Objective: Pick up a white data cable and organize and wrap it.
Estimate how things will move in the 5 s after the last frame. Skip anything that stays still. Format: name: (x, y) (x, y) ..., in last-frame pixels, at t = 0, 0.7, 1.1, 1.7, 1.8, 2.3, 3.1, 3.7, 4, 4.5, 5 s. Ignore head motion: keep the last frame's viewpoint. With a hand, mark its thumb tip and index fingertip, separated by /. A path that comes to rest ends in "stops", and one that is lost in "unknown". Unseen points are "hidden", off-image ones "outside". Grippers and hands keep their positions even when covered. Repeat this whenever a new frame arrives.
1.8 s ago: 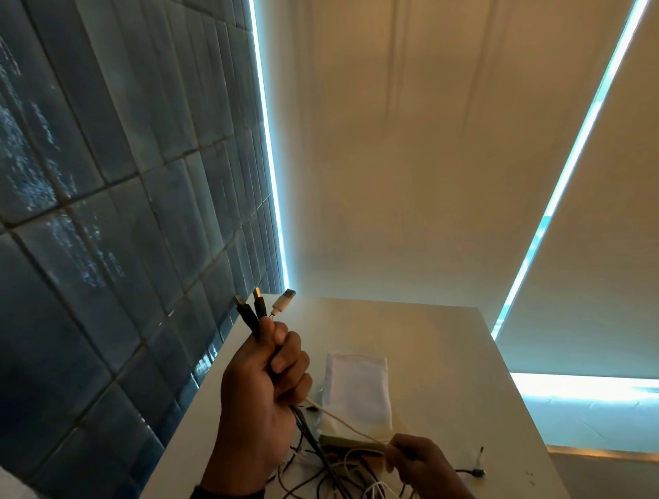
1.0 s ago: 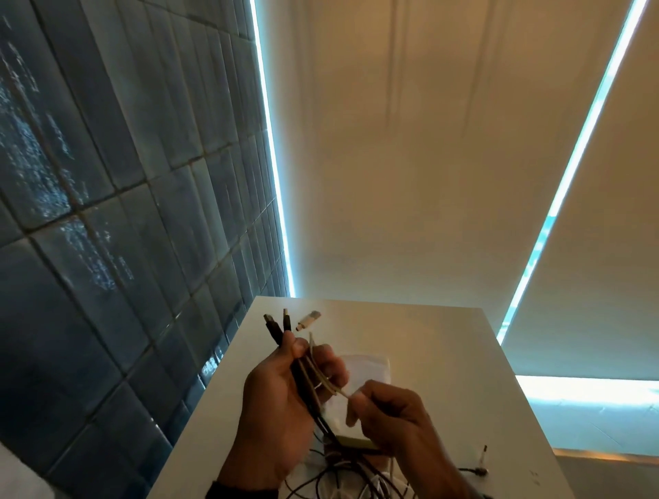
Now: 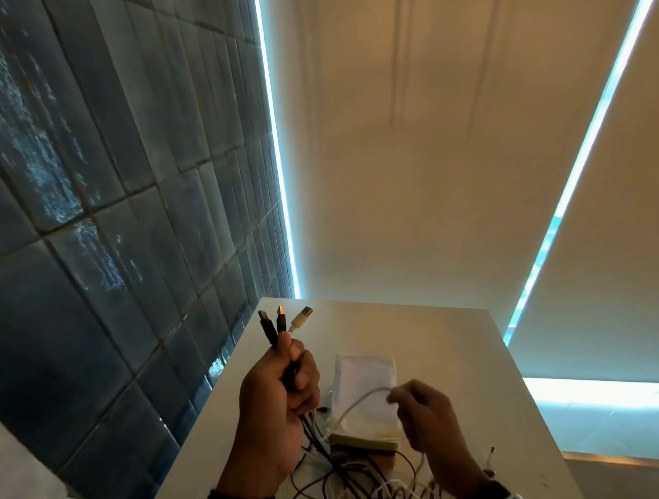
bunch of black cables: (310, 430) (322, 426) (309, 438) (322, 455) (327, 452) (324, 431) (317, 445) (314, 424) (309, 430) (313, 430) (323, 435)
white USB data cable: (355, 403) (340, 410) (333, 425) (340, 369) (331, 384) (339, 417) (333, 355) (325, 365) (324, 366) (320, 344) (325, 395)
left hand: (287, 333)/(299, 360) (290, 328)/(304, 356) (270, 329)/(286, 358) (306, 360)/(326, 358) (308, 359)/(331, 360) (290, 341)/(301, 368) (298, 353)/(319, 366) (276, 332)/(288, 356) (277, 330)/(288, 355) (292, 346)/(306, 366) (298, 353)/(313, 376)
right hand: (393, 393)/(390, 409) (359, 425)/(360, 442) (379, 457)/(379, 471) (365, 381)/(360, 398) (355, 396)/(354, 415) (372, 447)/(380, 466) (364, 370)/(356, 380) (367, 431)/(368, 456) (376, 450)/(379, 471) (356, 369)/(348, 376) (356, 415)/(349, 432)

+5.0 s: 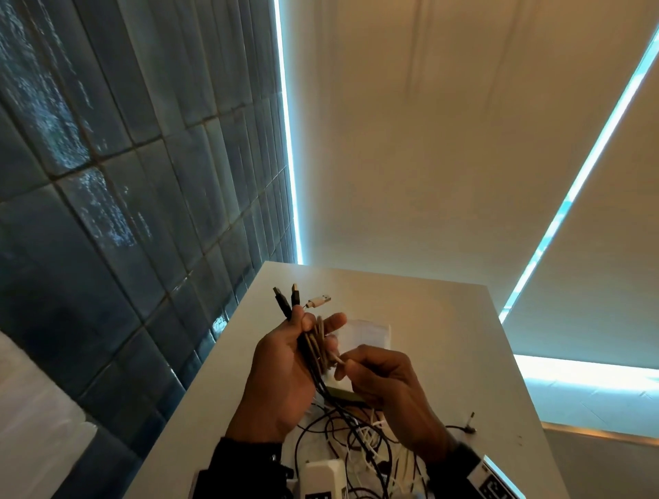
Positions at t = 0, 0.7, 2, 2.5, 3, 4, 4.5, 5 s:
bunch of black cables: (317, 379) (297, 379) (308, 386) (290, 388) (307, 383) (295, 393) (310, 386) (298, 377)
white USB data cable: (321, 345) (319, 367) (323, 334) (307, 365) (305, 341) (311, 331) (303, 332) (313, 317)
left hand: (298, 306)/(311, 327) (268, 292)/(279, 319) (280, 297)/(290, 327) (265, 299)/(275, 323) (281, 303)/(303, 316) (269, 292)/(280, 318) (275, 293)/(294, 313) (260, 281)/(272, 306)
right hand: (349, 363)/(341, 378) (356, 400)/(358, 418) (348, 378)/(344, 391) (371, 377)/(367, 387) (330, 347)/(325, 359) (370, 356)/(365, 367) (329, 349)/(324, 360) (364, 389)/(363, 405)

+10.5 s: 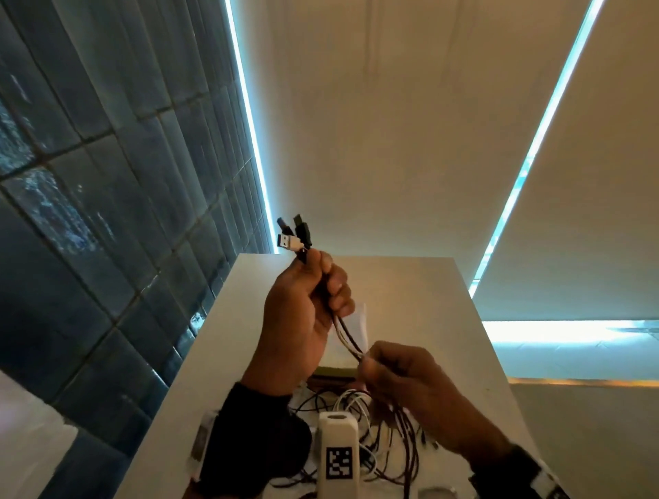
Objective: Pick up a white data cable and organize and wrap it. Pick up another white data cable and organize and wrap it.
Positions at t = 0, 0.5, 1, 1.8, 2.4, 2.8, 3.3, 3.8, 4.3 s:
bunch of black cables: (347, 335) (284, 336) (299, 354) (306, 344) (298, 291) (303, 285) (318, 349) (304, 341) (298, 331)
white USB data cable: (345, 342) (294, 349) (297, 358) (304, 349) (279, 293) (279, 292) (272, 299) (299, 342) (291, 331)
white USB data cable: (355, 412) (355, 412) (355, 412) (393, 362) (366, 335) (335, 311) (325, 317) (324, 336) (322, 327)
left hand: (319, 252)/(329, 273) (246, 251)/(247, 263) (263, 261)/(273, 279) (281, 264)/(290, 280) (326, 292)/(324, 313) (324, 285)/(335, 298) (302, 278)/(324, 302) (275, 260)/(293, 291) (251, 238)/(274, 268)
right hand: (365, 365)/(365, 383) (561, 491)/outside (445, 449)/(454, 445) (413, 324)/(415, 332) (360, 305)/(362, 300) (343, 319)/(344, 331) (336, 322)/(335, 341) (342, 354)/(346, 369) (362, 368)/(365, 381)

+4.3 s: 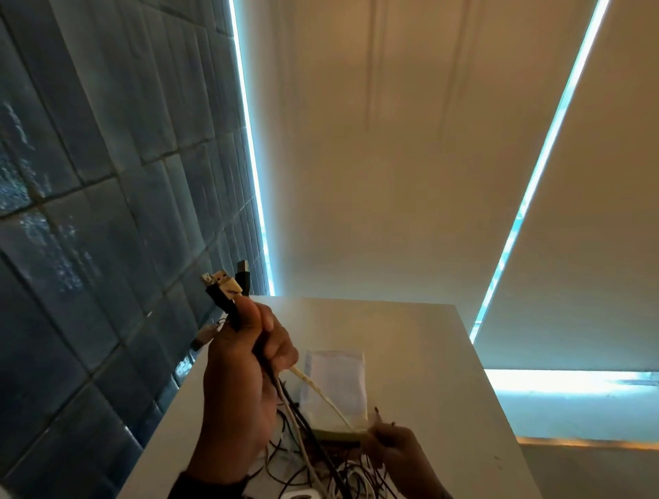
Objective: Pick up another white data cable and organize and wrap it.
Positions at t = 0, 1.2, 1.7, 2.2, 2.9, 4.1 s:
bunch of black cables: (295, 409) (296, 393) (296, 453) (290, 497) outside outside
white USB data cable: (286, 409) (289, 389) (299, 448) (294, 498) outside outside
white USB data cable: (319, 392) (299, 385) (311, 453) (316, 497) outside outside
black data cable: outside outside outside outside outside (341, 488)
left hand: (247, 298)/(270, 333) (214, 272)/(221, 307) (266, 337)/(259, 366) (296, 385)/(260, 405) (254, 401)/(220, 430) (271, 399)/(237, 423)
right hand: (362, 436)/(365, 454) (380, 434)/(385, 457) unknown

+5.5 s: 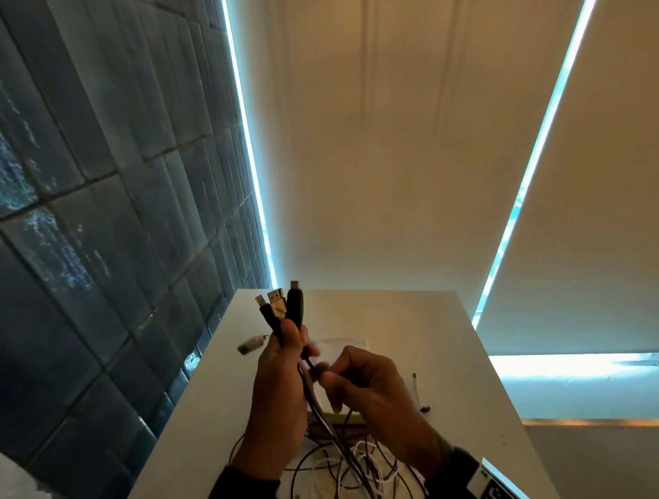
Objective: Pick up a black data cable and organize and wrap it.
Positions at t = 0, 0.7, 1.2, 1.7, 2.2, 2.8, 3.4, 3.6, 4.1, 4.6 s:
bunch of black cables: (316, 406) (293, 407) (289, 423) (319, 422) (290, 430) (312, 437) (300, 426) (297, 428) (301, 414) (292, 415)
white USB data cable: (253, 345) (239, 323) (222, 330) (268, 337) (221, 329) (254, 344) (235, 340) (236, 347) (292, 386) (281, 393)
white USB data cable: (278, 303) (257, 286) (249, 287) (306, 381) (279, 409) (302, 409) (290, 408) (287, 400) (288, 378) (277, 383)
black data cable: (310, 364) (308, 389) (313, 397) (325, 343) (309, 387) (322, 366) (306, 364) (318, 368) (310, 342) (300, 330)
left hand: (290, 323)/(314, 338) (275, 306)/(288, 333) (270, 307)/(280, 334) (294, 317)/(310, 335) (263, 307)/(275, 330) (285, 324)/(301, 346) (264, 316)/(273, 333) (266, 329)/(278, 340) (269, 316)/(280, 329) (251, 298)/(263, 314)
right hand: (323, 378)/(329, 389) (317, 394)/(317, 418) (343, 392)/(341, 410) (327, 383)/(328, 400) (364, 405)/(367, 426) (316, 374)/(327, 406) (354, 402)/(362, 431) (371, 356)/(366, 380) (311, 372)/(319, 398) (354, 408)/(355, 427)

